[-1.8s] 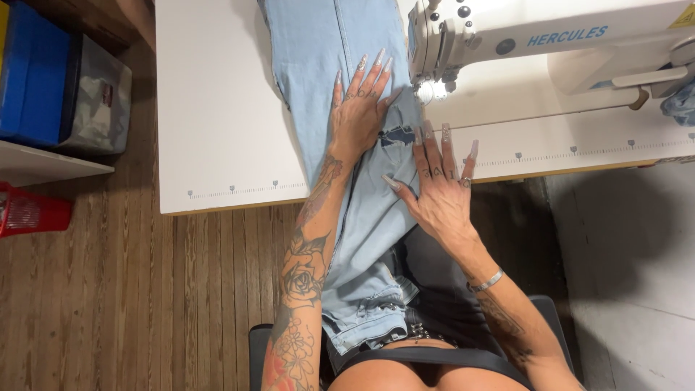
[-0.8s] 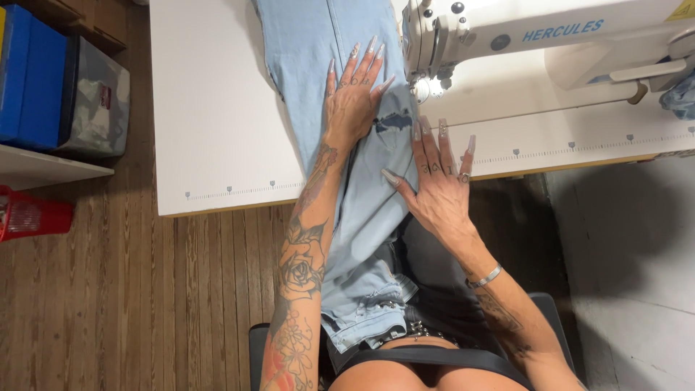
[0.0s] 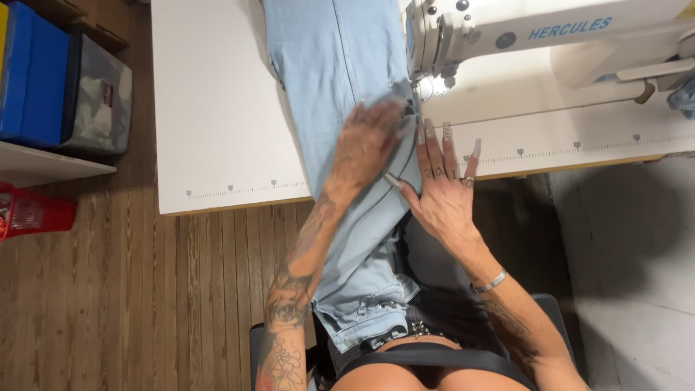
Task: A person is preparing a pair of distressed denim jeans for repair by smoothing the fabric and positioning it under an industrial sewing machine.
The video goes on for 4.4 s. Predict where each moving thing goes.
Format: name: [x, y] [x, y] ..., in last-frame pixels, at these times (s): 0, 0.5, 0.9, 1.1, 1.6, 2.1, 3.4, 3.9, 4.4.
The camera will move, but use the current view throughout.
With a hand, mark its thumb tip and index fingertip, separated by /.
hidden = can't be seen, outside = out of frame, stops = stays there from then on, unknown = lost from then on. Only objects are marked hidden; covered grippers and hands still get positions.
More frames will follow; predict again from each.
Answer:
light blue distressed denim jeans: [366, 155] [366, 153] [370, 158] [366, 160] [370, 172] [376, 163] [376, 165] [373, 165] [374, 176]
left hand: [401, 134]/[405, 102] [400, 147]/[404, 127] [352, 178]/[346, 177] [328, 236]/[305, 236] [319, 272]/[318, 279] [332, 241]/[317, 215] [355, 100]/[359, 89] [401, 134]/[411, 106] [394, 135]/[408, 104]
right hand: [394, 177]/[419, 134] [407, 200]/[423, 160] [449, 209]/[455, 197] [426, 211]/[435, 193] [425, 205]/[420, 202] [425, 242]/[416, 241] [419, 229]/[413, 217] [426, 240]/[436, 265] [431, 246]/[443, 271]

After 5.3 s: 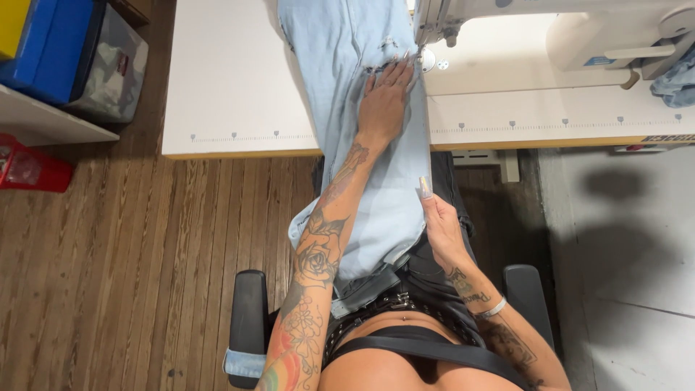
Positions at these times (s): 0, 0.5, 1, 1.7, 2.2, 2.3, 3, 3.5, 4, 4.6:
light blue distressed denim jeans: [374, 126] [374, 120] [374, 120] [374, 118] [374, 113] [374, 112] [373, 112] [374, 113] [372, 113] [371, 107]
left hand: [398, 88]/[412, 62] [390, 82]/[409, 54] [397, 71]/[411, 50] [398, 71]/[410, 50] [400, 63]/[409, 45] [400, 62]/[409, 44] [398, 73]/[406, 50] [398, 69]/[406, 49] [397, 68]/[405, 47] [397, 56]/[405, 38]
right hand: [424, 190]/[434, 216] [422, 178]/[432, 205] [422, 176]/[433, 201] [422, 172]/[434, 197] [423, 164]/[435, 188] [422, 162]/[435, 187] [425, 167]/[424, 189] [425, 166]/[431, 189] [424, 165]/[433, 189] [420, 157]/[428, 180]

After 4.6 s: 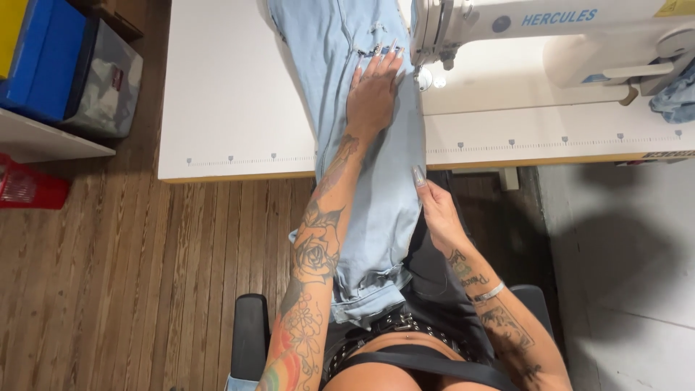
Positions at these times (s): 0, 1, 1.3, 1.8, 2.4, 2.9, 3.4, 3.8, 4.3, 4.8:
left hand: [393, 76]/[401, 57] [394, 95]/[402, 71] [394, 94]/[402, 70] [393, 86]/[402, 64] [393, 84]/[401, 63] [392, 95]/[396, 72] [392, 96]/[395, 72] [389, 95]/[395, 73] [387, 86]/[394, 64] [390, 95]/[392, 70]
right hand: [420, 179]/[428, 201] [416, 184]/[431, 207] [416, 183]/[431, 206] [420, 176]/[430, 198] [414, 182]/[420, 198] [413, 187]/[423, 206] [413, 185]/[423, 206] [414, 185]/[425, 206] [417, 174]/[426, 195] [414, 172]/[412, 180]

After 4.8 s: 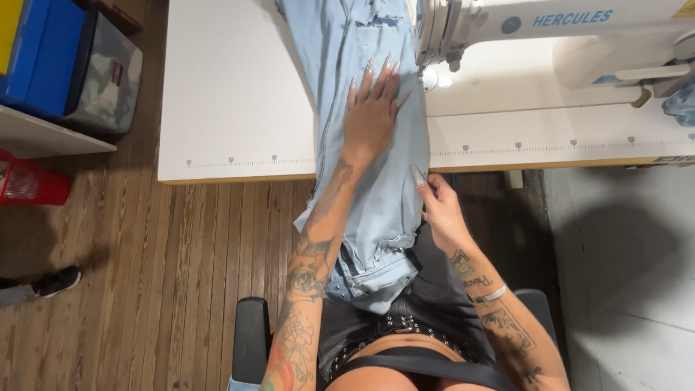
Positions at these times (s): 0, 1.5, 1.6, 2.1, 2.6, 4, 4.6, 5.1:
right hand: [418, 178]/[416, 185] [419, 199]/[437, 226] [419, 199]/[439, 226] [420, 197]/[439, 225] [422, 188]/[441, 216] [424, 205]/[414, 208] [418, 201]/[416, 219] [418, 200]/[412, 214]

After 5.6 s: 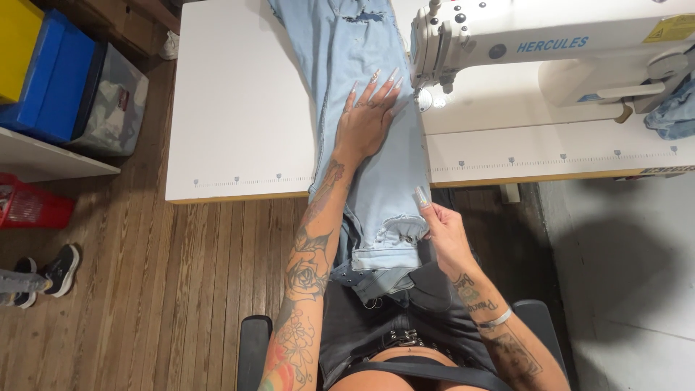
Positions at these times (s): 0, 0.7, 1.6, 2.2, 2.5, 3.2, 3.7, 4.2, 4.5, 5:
light blue distressed denim jeans: [371, 133] [367, 124] [368, 122] [367, 122] [368, 122] [367, 121] [368, 124] [367, 122] [367, 121] [367, 112]
left hand: [393, 110]/[401, 87] [359, 127]/[341, 99] [318, 131]/[312, 135] [400, 141]/[408, 114] [399, 142]/[407, 116] [401, 143]/[407, 117] [398, 142]/[406, 115] [398, 141]/[405, 115] [398, 140]/[406, 114] [397, 130]/[404, 104]
right hand: [422, 204]/[415, 219] [418, 188]/[417, 206] [414, 199]/[410, 208] [411, 199]/[410, 212] [401, 215]/[404, 219] [398, 228]/[397, 227] [398, 224]/[396, 224] [399, 224]/[397, 224] [397, 223]/[397, 227] [406, 209]/[406, 216]

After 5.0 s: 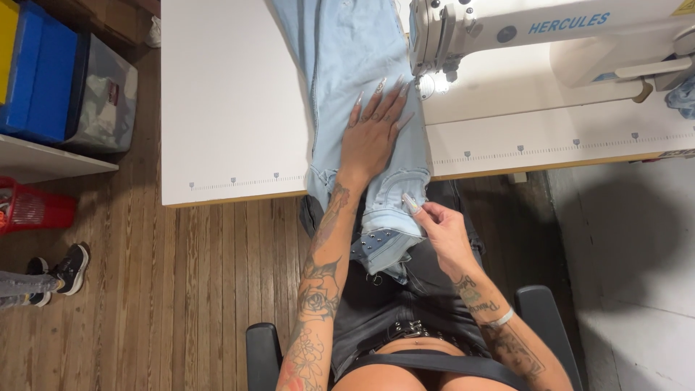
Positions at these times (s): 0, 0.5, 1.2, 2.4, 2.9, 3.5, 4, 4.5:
light blue distressed denim jeans: [366, 106] [369, 101] [373, 100] [372, 94] [370, 91] stops
left hand: [399, 124]/[405, 95] [398, 114]/[404, 86] [398, 109]/[404, 82] [346, 28]/[332, 15] [425, 163]/[429, 137] [420, 189]/[429, 175] [403, 113]/[408, 83] [411, 155]/[419, 125]
right hand: [411, 208]/[411, 215] [418, 195]/[417, 197] [420, 193]/[420, 192] [406, 195]/[397, 198] [418, 202]/[413, 201] [422, 161]/[417, 140] [417, 178]/[419, 151] [420, 180]/[424, 156]

